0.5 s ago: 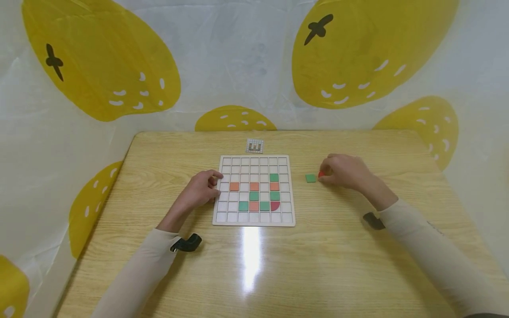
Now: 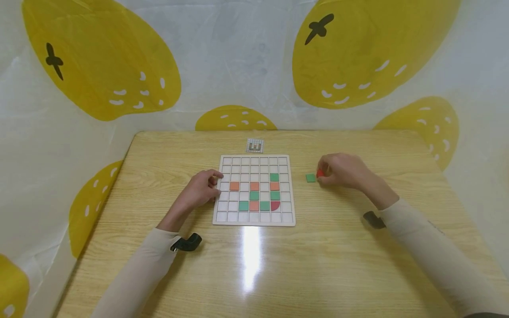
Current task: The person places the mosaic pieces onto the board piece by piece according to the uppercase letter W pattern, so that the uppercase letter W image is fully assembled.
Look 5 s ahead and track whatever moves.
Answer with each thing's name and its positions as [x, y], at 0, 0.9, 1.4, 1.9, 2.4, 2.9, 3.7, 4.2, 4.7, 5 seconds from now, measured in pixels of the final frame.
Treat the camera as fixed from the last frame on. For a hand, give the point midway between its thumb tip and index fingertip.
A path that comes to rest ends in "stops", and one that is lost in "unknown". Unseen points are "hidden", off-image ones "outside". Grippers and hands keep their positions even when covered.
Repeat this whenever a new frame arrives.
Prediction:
red quarter-circle mosaic piece: [320, 174] [301, 173] [289, 175] [277, 179] [264, 183] [255, 188] [242, 198] [236, 203] stops
right hand: [327, 177] [307, 177] [293, 179] [281, 182] [268, 186] [259, 192] [246, 201] [241, 205] stops

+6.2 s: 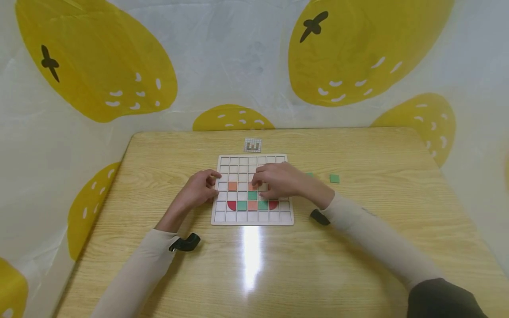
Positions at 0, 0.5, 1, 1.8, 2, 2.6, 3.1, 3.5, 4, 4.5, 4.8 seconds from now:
green square mosaic piece: [309, 174] hidden hidden [310, 177] [311, 177] [310, 176] [307, 174] [296, 172] [283, 174] [273, 176] [268, 179]
right hand: [263, 191] [279, 185] [301, 179] [318, 179] [319, 179] [318, 178] [315, 175] [303, 174] [290, 176] [279, 179] [273, 182]

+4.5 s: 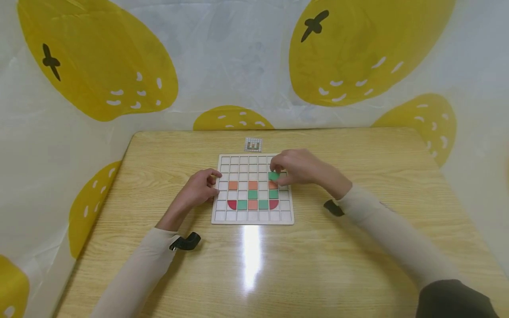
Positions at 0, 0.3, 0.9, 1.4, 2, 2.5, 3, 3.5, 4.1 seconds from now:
green square mosaic piece: [274, 176] [268, 179] [257, 184] [248, 187] [238, 191] [233, 193] stops
right hand: [279, 179] [274, 182] [262, 184] [253, 188] [244, 191] [240, 194] [238, 195] [251, 189] [280, 182]

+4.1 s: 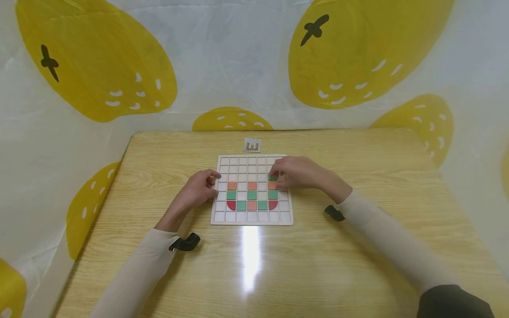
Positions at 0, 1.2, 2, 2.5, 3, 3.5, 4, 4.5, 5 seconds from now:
green square mosaic piece: [333, 178] [333, 178] [332, 178] [329, 177] [325, 176] [312, 171] [294, 167] [280, 167] [269, 170]
right hand: [279, 183] [331, 178] [338, 181] [335, 180] [331, 178] [318, 172] [301, 169] [286, 169] [274, 171]

